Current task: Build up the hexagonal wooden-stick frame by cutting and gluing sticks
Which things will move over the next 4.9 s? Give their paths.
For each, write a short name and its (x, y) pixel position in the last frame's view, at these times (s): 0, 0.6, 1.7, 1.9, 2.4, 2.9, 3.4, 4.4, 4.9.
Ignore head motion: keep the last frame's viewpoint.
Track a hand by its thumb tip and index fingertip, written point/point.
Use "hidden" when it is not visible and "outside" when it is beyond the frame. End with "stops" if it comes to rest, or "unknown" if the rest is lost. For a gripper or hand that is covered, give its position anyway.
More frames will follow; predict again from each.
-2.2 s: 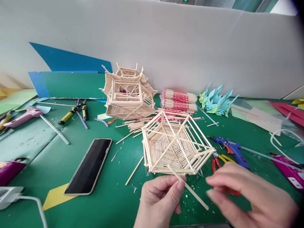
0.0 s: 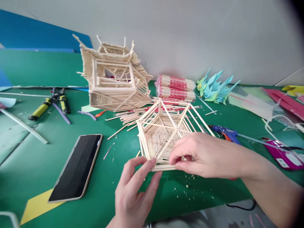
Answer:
wooden stick: (170, 167) (172, 166) (175, 165) (184, 163) hidden hidden hidden hidden hidden
left hand: (154, 173)/(155, 163) (154, 172)/(158, 160) (156, 170)/(157, 159) (178, 169)/(182, 165) (188, 165)/(192, 161) (181, 164)/(189, 161) (182, 163)/(190, 160) (185, 167)/(191, 162) (188, 165)/(193, 163)
right hand: (181, 163)/(179, 174) (181, 162)/(176, 170) (195, 147)/(186, 147) (211, 153)/(207, 149) (203, 167)/(200, 157) (202, 166)/(199, 158) (203, 166)/(199, 158) (200, 162)/(203, 176) (194, 160)/(197, 166)

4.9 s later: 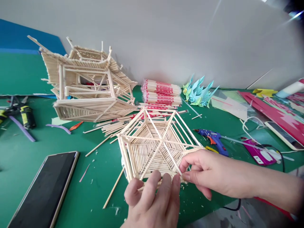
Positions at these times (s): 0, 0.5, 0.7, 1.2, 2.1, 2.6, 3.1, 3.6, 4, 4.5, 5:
wooden stick: hidden hidden hidden hidden hidden (155, 189) (151, 191) (161, 187) hidden hidden hidden
left hand: (173, 186)/(179, 181) (175, 185)/(178, 180) (173, 185)/(178, 181) (173, 186)/(177, 180) (173, 191)/(178, 179) (130, 194)/(130, 186) (132, 194)/(137, 190) (144, 194)/(148, 187) (175, 193)/(177, 179) (178, 191)/(178, 180) (177, 190)/(177, 179)
right hand: (181, 176)/(183, 182) (181, 178)/(183, 182) (182, 178)/(184, 183) (183, 179)/(185, 184) (183, 172)/(182, 180) (181, 186)/(171, 183) (159, 189)/(150, 189) (176, 190)/(171, 165) (185, 184)/(182, 172) (188, 179)/(183, 171) (187, 179)/(183, 171)

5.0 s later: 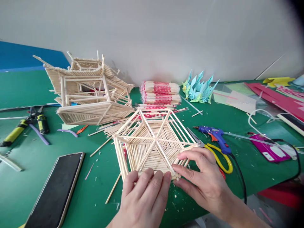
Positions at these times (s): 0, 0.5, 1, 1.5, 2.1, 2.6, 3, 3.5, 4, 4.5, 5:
left hand: (165, 186)/(169, 176) (164, 189)/(169, 177) (131, 191)/(130, 184) (123, 200)/(135, 190) (129, 195)/(134, 188) (135, 187)/(140, 188) (137, 186)/(140, 188) (136, 188)/(142, 184) (135, 189)/(141, 186) (136, 188)/(142, 184) (138, 191)/(143, 184)
right hand: (178, 177)/(174, 169) (178, 176)/(174, 169) (166, 188)/(160, 179) (146, 194)/(137, 190) (148, 192)/(142, 184) (156, 181)/(153, 183) (160, 176)/(160, 186) (161, 180)/(158, 181) (166, 182)/(163, 180) (166, 181)/(164, 180) (163, 187)/(160, 178)

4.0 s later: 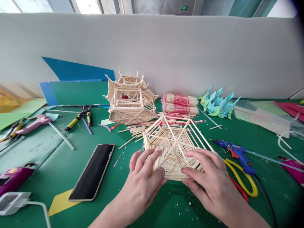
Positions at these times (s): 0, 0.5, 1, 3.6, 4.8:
left hand: (160, 176)/(163, 175) (160, 175)/(164, 174) (163, 178)/(166, 173) (125, 130)/(131, 133) (134, 145)/(139, 136)
right hand: (186, 175)/(184, 174) (187, 174)/(185, 174) (184, 179)/(181, 171) (227, 180)/(224, 165) (214, 147)/(210, 137)

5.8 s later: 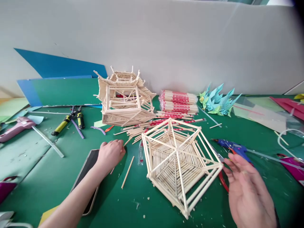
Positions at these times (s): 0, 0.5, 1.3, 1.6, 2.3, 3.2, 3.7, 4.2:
wooden stick: (126, 143) (173, 203) (161, 196) (161, 195) (161, 193) (175, 200) (182, 196) (164, 182)
left hand: (127, 146)/(124, 147) (150, 204)/(156, 213) (144, 178)/(150, 170) (145, 181)/(156, 174) (137, 144)/(136, 137) (149, 207)/(145, 219) (155, 208)/(152, 212) (181, 227)/(173, 223)
right hand: (240, 168)/(234, 158) (196, 205)/(183, 192) (174, 184)/(188, 196) (175, 187)/(189, 197) (170, 188)/(185, 201) (170, 187)/(185, 201) (184, 182)/(191, 195) (170, 190)/(172, 199)

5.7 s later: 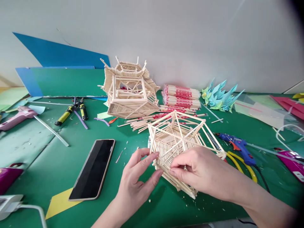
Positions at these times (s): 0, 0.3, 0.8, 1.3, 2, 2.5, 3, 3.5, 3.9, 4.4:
wooden stick: (154, 158) (155, 155) (157, 150) (143, 148) (148, 152) stops
wooden stick: (125, 125) (125, 125) (125, 125) (125, 125) (127, 121) (145, 163) (176, 185) (180, 183) (179, 182) (176, 186)
left hand: (157, 170)/(161, 155) (156, 167)/(162, 157) (154, 167)/(160, 158) (144, 155)/(147, 158) (130, 127)/(128, 122) (147, 162)/(144, 171) (177, 178)/(174, 194) (178, 176)/(174, 190) (179, 177)/(173, 192) (174, 179)/(169, 192)
right hand: (176, 169)/(193, 178) (176, 171)/(194, 180) (178, 171)/(195, 180) (177, 170)/(193, 179) (177, 169)/(192, 178) (176, 169)/(192, 179) (177, 168)/(192, 183) (177, 168)/(192, 180) (176, 168)/(190, 178) (180, 171)/(187, 181)

